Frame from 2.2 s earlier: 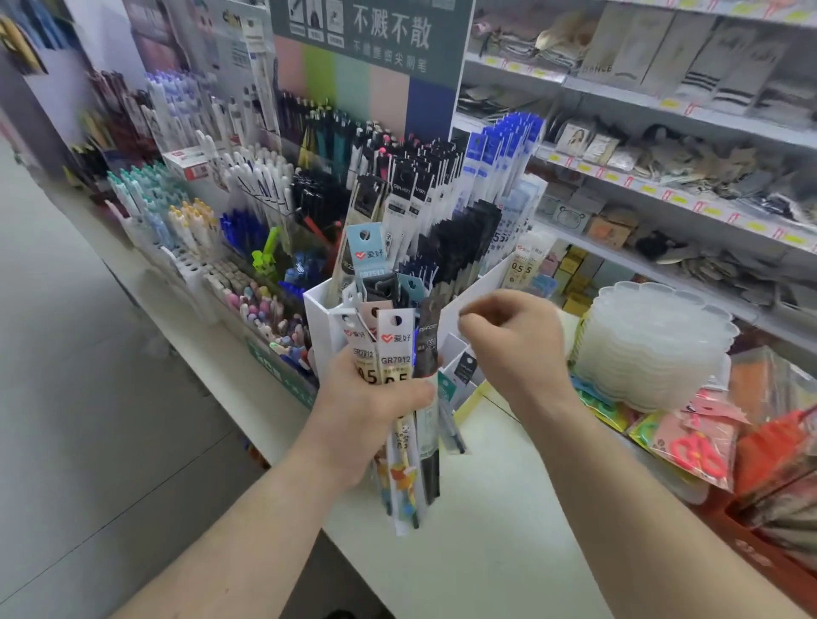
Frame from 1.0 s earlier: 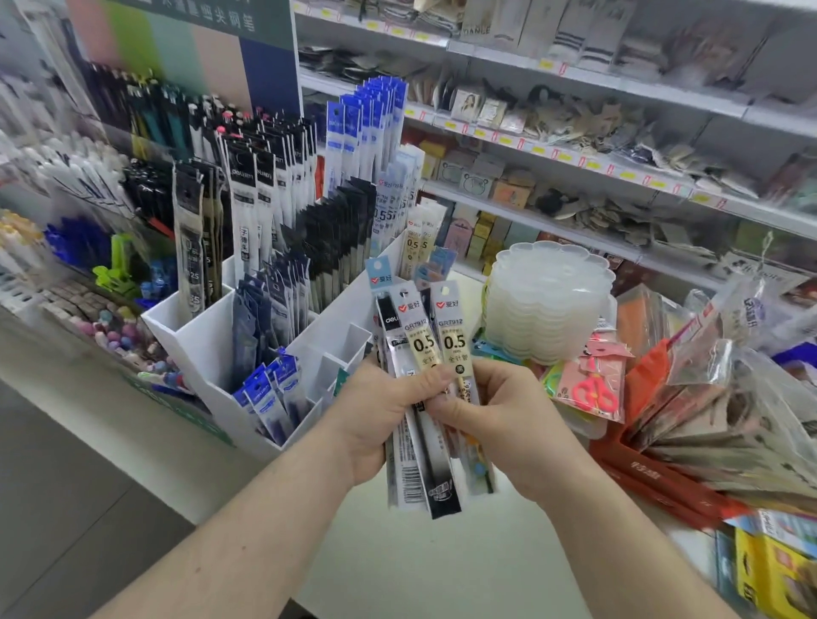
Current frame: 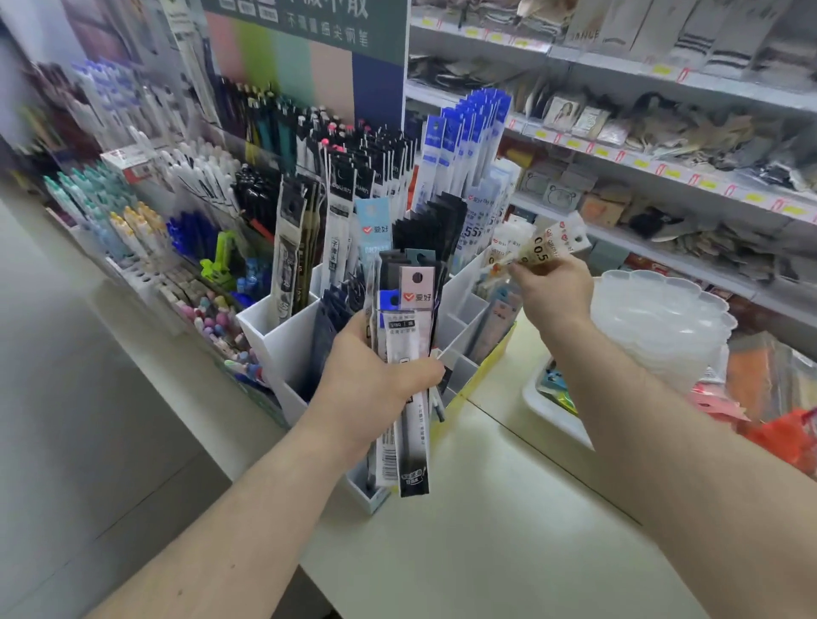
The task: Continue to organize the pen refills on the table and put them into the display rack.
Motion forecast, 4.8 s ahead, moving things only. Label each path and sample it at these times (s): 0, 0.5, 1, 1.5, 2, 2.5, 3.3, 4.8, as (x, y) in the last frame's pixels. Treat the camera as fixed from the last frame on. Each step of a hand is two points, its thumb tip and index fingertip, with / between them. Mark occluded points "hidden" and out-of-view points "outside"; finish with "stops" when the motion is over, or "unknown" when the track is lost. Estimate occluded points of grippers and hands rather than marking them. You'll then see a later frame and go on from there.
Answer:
bundle of assorted pen refill packs: (398, 364) (400, 367) (436, 387) (458, 402) (406, 385) (374, 362) (230, 354) (402, 384)
cream 0.5 refill packs: (539, 249) (498, 266) (502, 259) stops
white and black refill pack: (408, 402) (408, 404) (442, 418) (481, 431) (478, 376) (456, 353) (337, 215) (335, 244)
pink refill pack: (416, 313) (420, 318) (448, 320) (477, 346) (451, 406) (419, 367) (287, 346) (494, 323)
blue-topped refill pack with barcode: (387, 389) (388, 388) (420, 402) (447, 421) (397, 411) (371, 391) (240, 385) (391, 404)
left hand: (443, 370)/(422, 328) (438, 370)/(419, 325) (481, 396)/(464, 351) (504, 387)/(490, 366) (458, 378)/(446, 349) (433, 358)/(409, 315) (295, 348)/(285, 318) (446, 400)/(453, 359)
right hand: (510, 261)/(515, 267) (489, 286)/(517, 282) (510, 288)/(502, 285) (454, 421)/(476, 391) (453, 369)/(432, 359) (428, 336)/(427, 339) (335, 214)/(354, 240) (480, 350)/(482, 361)

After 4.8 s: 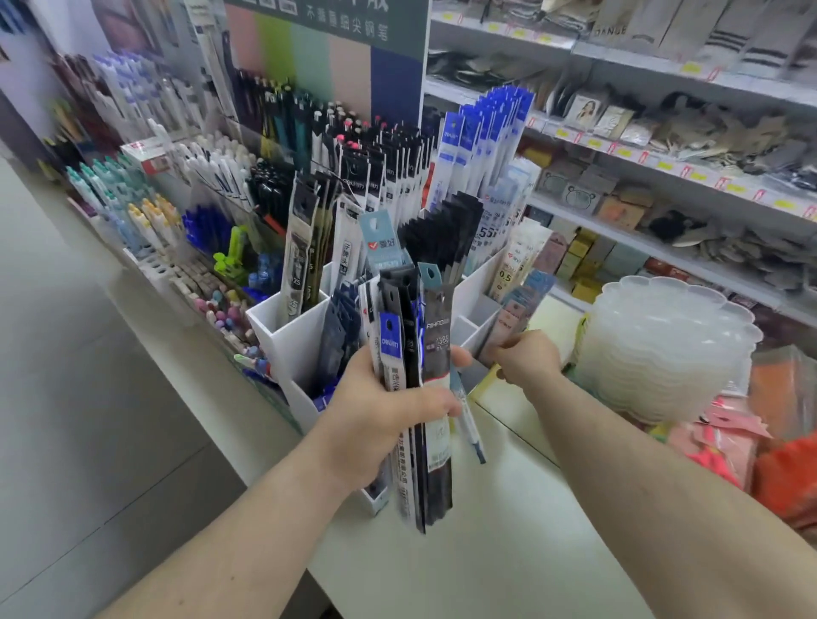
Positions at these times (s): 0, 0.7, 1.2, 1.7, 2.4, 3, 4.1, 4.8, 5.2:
bundle of assorted pen refill packs: (411, 389) (458, 437) (436, 435) (421, 394) (397, 413) (428, 435) (307, 399) (383, 361) (365, 361)
light blue refill pack: (462, 408) (516, 417) (563, 384) (544, 358) (512, 323) (515, 330) stops
dark gray refill pack with pale label: (437, 402) (473, 454) (451, 453) (441, 411) (420, 423) (472, 438) (425, 249) (525, 217) (514, 223)
blue-topped refill packs: hidden hidden hidden hidden hidden (446, 450) (334, 420) (412, 382) (392, 381)
blue-topped refill pack with barcode: (398, 408) hidden hidden (404, 413) (377, 426) (406, 452) (293, 425) (376, 382) (357, 386)
left hand: (456, 408)/(463, 365) (490, 454)/(522, 422) (463, 447)/(508, 407) (457, 409)/(460, 367) (435, 406)/(447, 383) (476, 442)/(479, 397) (360, 407)/(358, 361) (427, 356)/(422, 335) (408, 359)/(403, 336)
right hand: (492, 354)/(493, 365) (504, 377)/(484, 371) (552, 340)/(531, 336) (559, 328)/(557, 330) (496, 347)/(500, 345) (459, 380)/(468, 397) (432, 234)/(453, 276) (540, 197)/(540, 229) (535, 195)/(526, 225)

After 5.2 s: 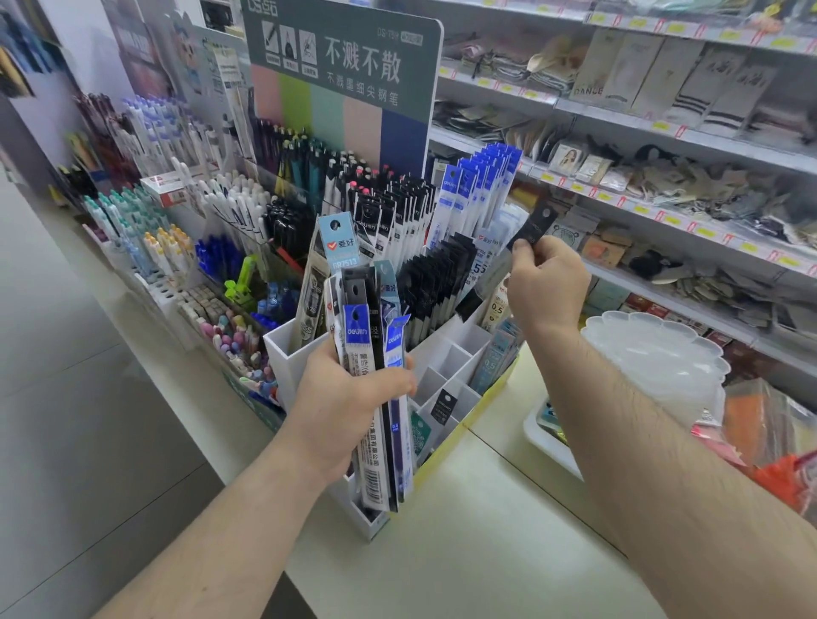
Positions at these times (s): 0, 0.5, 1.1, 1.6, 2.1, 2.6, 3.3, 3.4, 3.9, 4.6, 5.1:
bundle of assorted pen refill packs: (374, 383) (378, 409) (455, 451) (469, 451) (466, 455) (456, 474) (407, 465) (404, 463) (405, 470) (239, 436) (280, 453)
dark gray refill pack with pale label: (506, 262) (460, 342) (475, 329) stops
blue-topped refill packs: (398, 402) (401, 428) (478, 442) (532, 451) (545, 455) (542, 459) (473, 488) (458, 497) (462, 455) (392, 404) (374, 417)
blue-topped refill pack with barcode: (366, 406) (368, 428) (456, 465) (469, 460) (466, 470) (454, 491) (404, 487) (402, 488) (397, 499) (249, 462) (280, 480)
left hand: (413, 382)/(409, 361) (417, 408)/(418, 386) (495, 403)/(490, 423) (500, 448)/(502, 419) (502, 458)/(499, 426) (503, 476)/(495, 435) (453, 480)/(439, 430) (447, 475)/(437, 433) (447, 500)/(444, 433) (296, 441)/(289, 395) (329, 463)/(325, 429)
right hand: (523, 238)/(516, 264) (462, 348)/(466, 361) (441, 482)/(467, 464) (519, 455)/(500, 446) (490, 474)/(496, 447) (491, 469)/(499, 468) (456, 481)/(423, 482) (435, 480)/(403, 465) (460, 450)/(444, 430) (381, 417)/(393, 431) (372, 444)/(380, 432)

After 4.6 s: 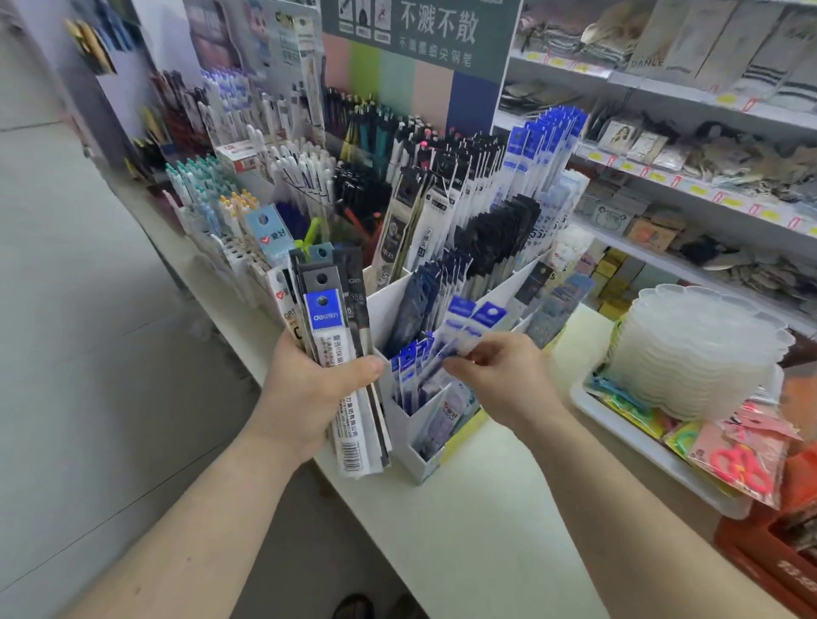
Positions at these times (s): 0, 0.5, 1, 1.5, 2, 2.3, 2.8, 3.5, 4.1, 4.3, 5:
bundle of assorted pen refill packs: (332, 357) (368, 372) (481, 396) (508, 403) (413, 374) (337, 368) (333, 370) (383, 373) (414, 369) (417, 368) (486, 387)
blue-topped refill packs: (457, 347) (433, 364) (414, 369) stops
blue-topped refill pack with barcode: (340, 380) (369, 395) (486, 409) (494, 386) (500, 364) (521, 362) (451, 353) hidden hidden hidden (428, 359)
gray-topped white refill pack: hidden hidden hidden (540, 409) (445, 369) (373, 359) (369, 359) (416, 366) (543, 357) (497, 383) hidden
black Aihao refill pack: hidden hidden hidden hidden hidden hidden hidden hidden (430, 367) (433, 366) (513, 387)
left hand: (380, 365)/(372, 327) (409, 385)/(408, 355) (543, 369)/(497, 356) (551, 419)/(527, 383) (449, 379)/(429, 347) (381, 367)/(357, 333) (377, 371)/(354, 337) (419, 377)/(403, 341) (445, 370)/(436, 345) (456, 371)/(439, 344) (526, 366)/(521, 368)
right hand: (444, 361)/(456, 373) (431, 389)/(436, 381) (473, 440)/(507, 422) (546, 422)/(560, 435) (509, 374)/(504, 382) (473, 351)/(481, 338) (448, 366)/(452, 361) (453, 343)/(445, 330) (545, 351)/(550, 370) (492, 387)/(496, 402) (488, 405)/(514, 378)

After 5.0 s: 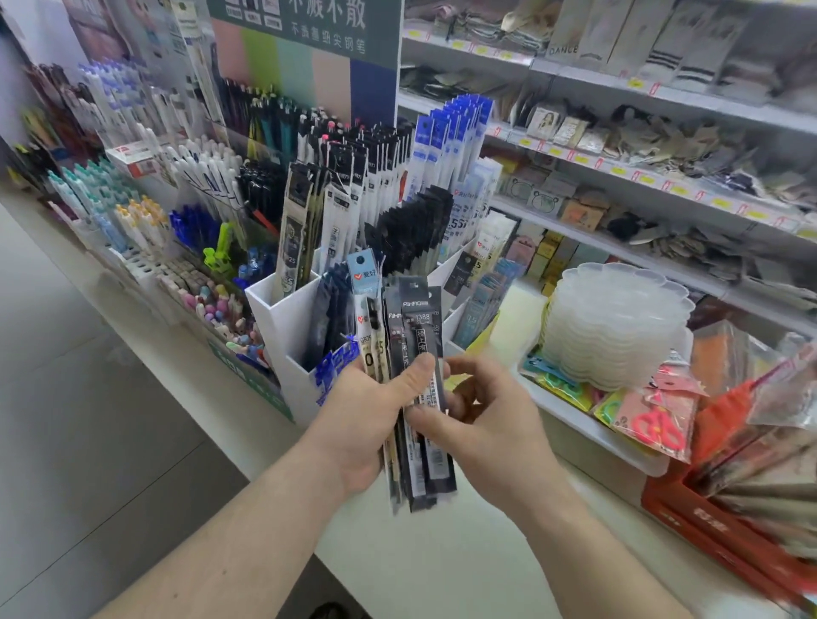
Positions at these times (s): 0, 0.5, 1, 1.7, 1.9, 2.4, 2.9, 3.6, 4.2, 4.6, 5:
bundle of assorted pen refill packs: (402, 389) (417, 386) (423, 386) (284, 360) (249, 371) (247, 380) (304, 367) (393, 363) (405, 367) (394, 368) (393, 365)
black Aihao refill pack: (429, 385) (487, 375) (509, 373) (477, 342) (447, 344) (363, 347) (438, 332) (511, 320) (495, 347) (466, 352) (452, 350)
black Aihao refill pack: (408, 389) (449, 374) (465, 375) (319, 339) (284, 355) (277, 362) (340, 355) (444, 347) (492, 349) (465, 352) (452, 350)
blue-topped refill pack: hidden hidden (478, 369) (447, 353) (418, 351) (349, 375) hidden hidden hidden hidden hidden
left hand: (437, 364)/(440, 364) (455, 377)/(454, 355) (465, 376)/(457, 351) (323, 343)/(311, 314) (292, 355)/(276, 329) (296, 364)/(281, 338) (350, 363)/(348, 326) (441, 356)/(425, 328) (446, 365)/(427, 342) (433, 363)/(418, 336) (438, 366)/(423, 332)
right hand: (405, 408)/(429, 377) (454, 393)/(460, 358) (480, 378)/(467, 375) (445, 352)/(438, 352) (412, 348)/(418, 374) (356, 383)/(364, 408) (420, 311)/(389, 339) (443, 350)/(449, 356) (505, 308)/(453, 337) (456, 348)/(443, 338) (441, 356)/(431, 355)

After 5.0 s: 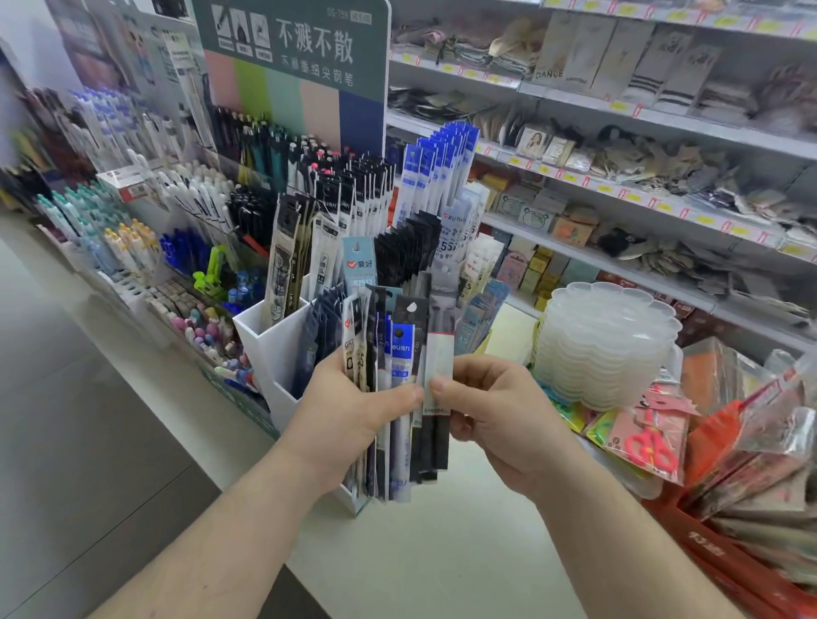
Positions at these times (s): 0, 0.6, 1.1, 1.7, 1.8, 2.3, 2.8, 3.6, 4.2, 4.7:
bundle of assorted pen refill packs: (380, 393) (333, 375) (378, 392) (411, 427) (413, 428) (436, 436) (340, 392) (313, 390) (314, 390) (317, 399)
black Aihao refill pack: (438, 380) (436, 306) (443, 303) (443, 303) (443, 303) (443, 303) (443, 303) (443, 303) hidden hidden
black Aihao refill pack: (438, 380) (436, 306) (443, 303) (443, 303) (443, 303) (443, 303) (443, 303) (443, 303) hidden hidden
dark gray refill pack with pale label: (435, 380) (436, 306) (443, 303) (443, 303) (443, 303) (443, 303) (443, 303) (443, 303) hidden hidden
black and gray refill pack: (411, 383) (356, 346) (404, 371) (486, 417) (489, 416) (485, 408) (493, 341) (445, 311) (434, 308) (429, 301)
blue-topped clear refill pack: hidden hidden hidden hidden (480, 392) (472, 411) (372, 372) (345, 372) (344, 373) (349, 383)
left hand: (426, 394)/(411, 358) (373, 355)/(361, 346) (424, 389)/(411, 371) (447, 419)/(448, 397) (448, 418)/(444, 399) (486, 434)/(476, 401) (377, 375)/(367, 349) (345, 377)/(337, 350) (344, 377)/(333, 348) (352, 387)/(346, 358)
right hand: (428, 384)/(418, 383) (430, 330)/(432, 336) (447, 324)/(444, 332) (509, 357)/(493, 379) (513, 356)/(499, 369) (497, 340)/(484, 367) (498, 301)/(493, 329) (456, 313)/(447, 312) (425, 320)/(430, 316) (339, 346)/(338, 355)

